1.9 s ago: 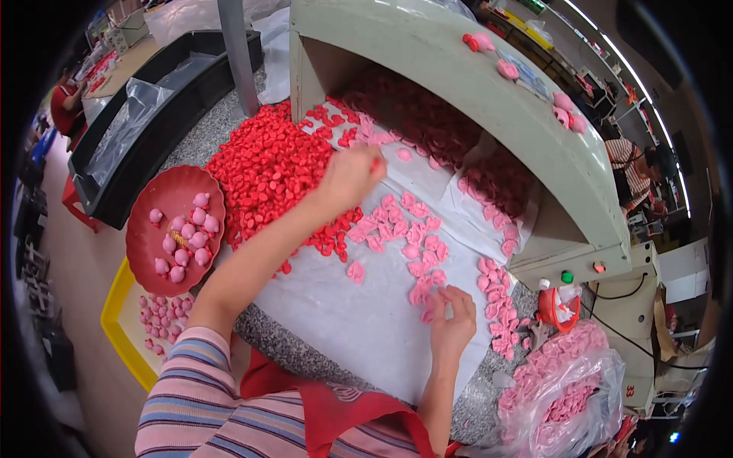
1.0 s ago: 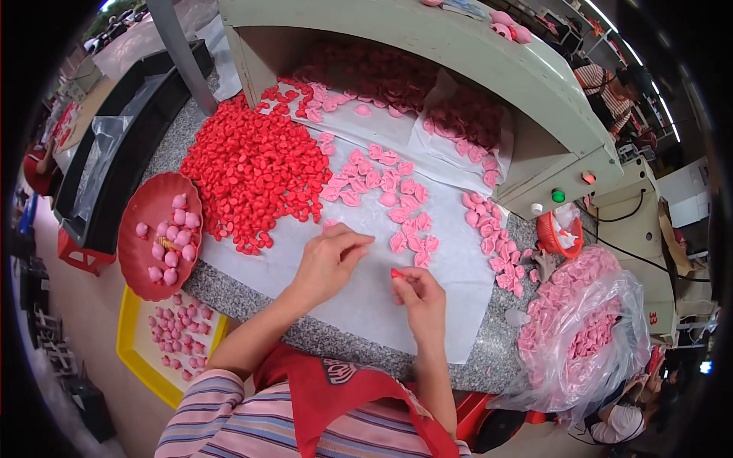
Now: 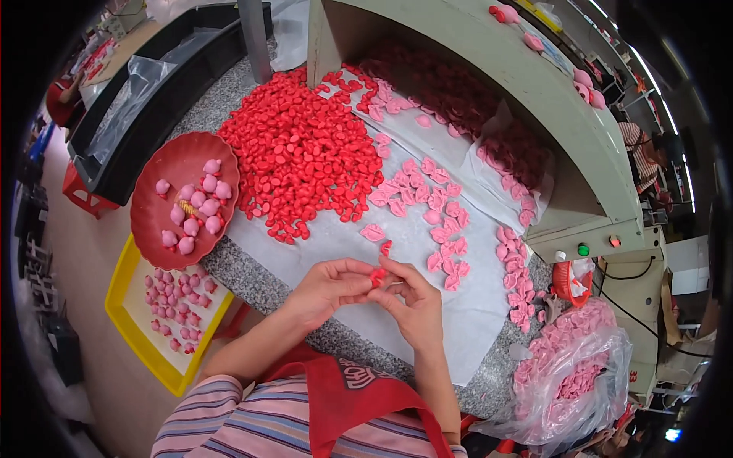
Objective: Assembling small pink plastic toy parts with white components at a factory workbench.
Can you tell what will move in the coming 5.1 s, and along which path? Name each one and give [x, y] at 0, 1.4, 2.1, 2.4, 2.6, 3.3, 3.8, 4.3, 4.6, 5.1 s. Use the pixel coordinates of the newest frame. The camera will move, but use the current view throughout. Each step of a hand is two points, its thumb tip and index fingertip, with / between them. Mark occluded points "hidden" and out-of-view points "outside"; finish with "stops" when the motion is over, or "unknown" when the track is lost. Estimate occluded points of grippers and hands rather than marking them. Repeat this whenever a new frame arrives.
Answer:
small red plastic piece: [378, 277] [495, 345] [491, 351] [486, 354] [482, 349] [434, 287] [396, 240] [451, 301] [445, 302] [449, 315]
small pink plastic shell: [372, 232] [417, 307] [418, 317] [416, 323] [416, 321] [370, 238] [351, 264] [401, 286] [405, 283] [407, 288]
left hand: [362, 278]/[372, 264] [475, 350]/[489, 329] [475, 352]/[478, 339] [475, 354]/[480, 346] [472, 346]/[477, 338] [407, 269]/[409, 241] [327, 263]/[346, 252] [419, 290]/[426, 277] [425, 317]/[431, 283] [425, 324]/[435, 297]
right hand: [378, 289]/[385, 261] [483, 358]/[501, 330] [472, 360]/[493, 349] [476, 356]/[493, 351] [476, 348]/[489, 345] [432, 303]/[440, 278] [389, 245]/[398, 232] [453, 311]/[452, 290] [447, 314]/[448, 302] [439, 336]/[449, 316]

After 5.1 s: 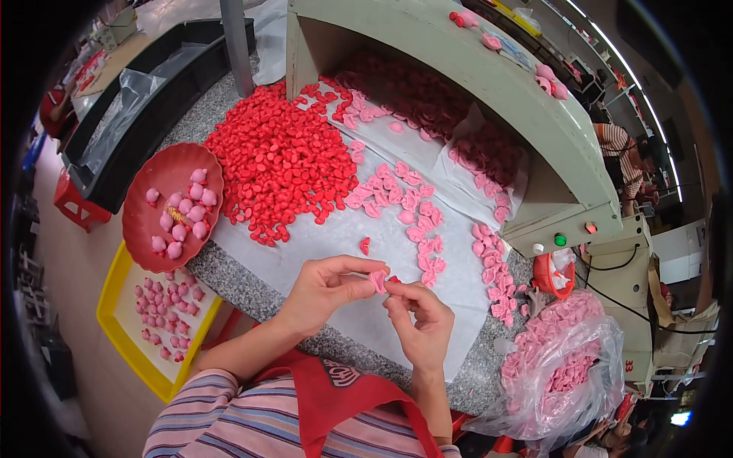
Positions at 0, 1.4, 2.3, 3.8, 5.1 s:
small red plastic piece: [394, 281] [402, 300] [402, 315] [440, 298] hidden
small pink plastic shell: [378, 281] [388, 294] [391, 309] [431, 296] [149, 389]
left hand: [370, 287]/[379, 264] [382, 296]/[391, 281] [383, 311]/[389, 301] [424, 297]/[424, 289] [140, 380]/[134, 364]
right hand: [387, 301]/[393, 281] [396, 312]/[409, 290] [387, 327]/[401, 303] [426, 308]/[439, 296] [165, 380]/[169, 381]

